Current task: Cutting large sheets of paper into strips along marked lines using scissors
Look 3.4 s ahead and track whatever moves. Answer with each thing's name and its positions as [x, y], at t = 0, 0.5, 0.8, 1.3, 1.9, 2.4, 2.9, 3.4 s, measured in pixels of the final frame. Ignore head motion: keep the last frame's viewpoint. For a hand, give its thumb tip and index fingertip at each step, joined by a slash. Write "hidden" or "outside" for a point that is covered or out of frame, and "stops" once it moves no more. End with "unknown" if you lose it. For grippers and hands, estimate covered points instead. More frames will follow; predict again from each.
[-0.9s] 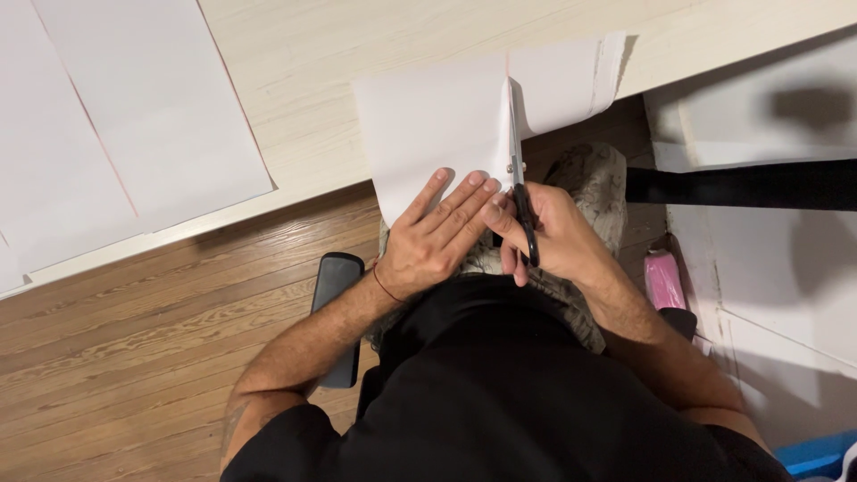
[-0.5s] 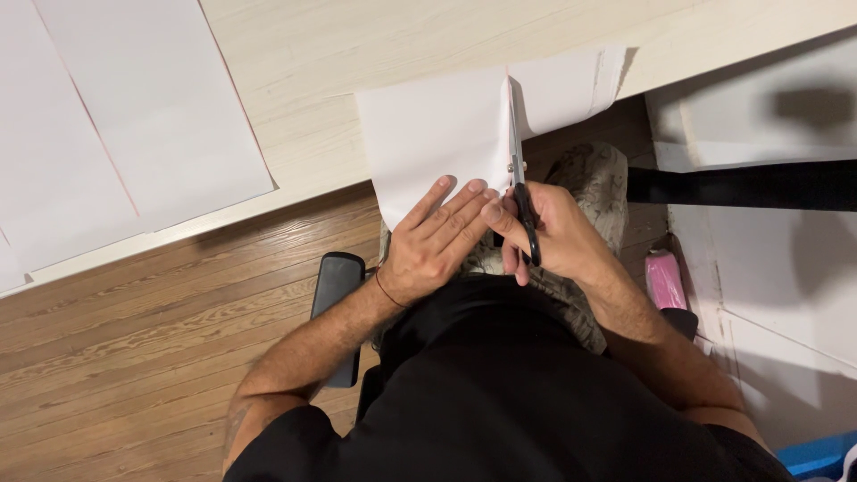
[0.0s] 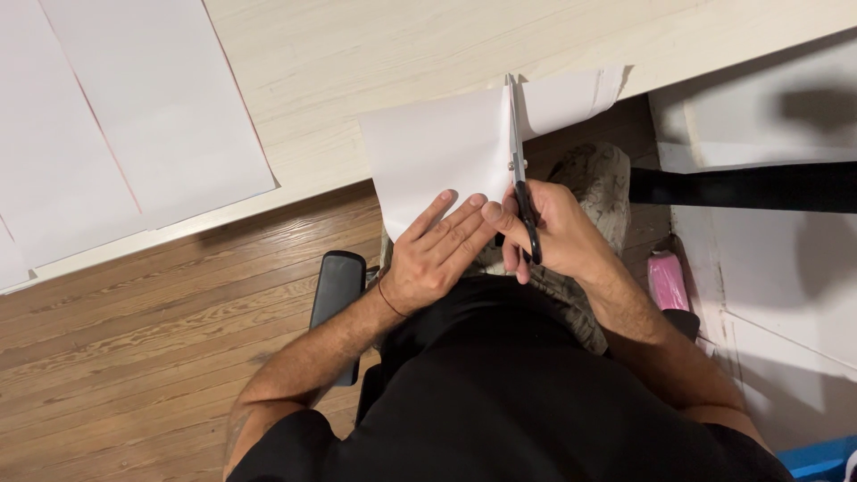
black-handled scissors: [518, 171] [513, 160] [512, 125] [537, 110] outside outside outside outside
wide white paper strip: [439, 166] [433, 164] [431, 152] [370, 93] outside stops
white paper offcut with folded edge: [570, 99] [570, 99] [570, 99] [570, 99] [667, 122] [666, 66] outside outside
left hand: [477, 242]/[503, 217] [474, 243]/[499, 215] [475, 226]/[498, 198] [458, 136]/[418, 36] [564, 153]/[606, 99] [608, 83]/[596, 71] outside [374, 222]/[306, 126]
right hand: [483, 210]/[499, 230] [481, 199]/[497, 221] [483, 156]/[499, 190] [534, 128]/[519, 173] outside outside outside outside

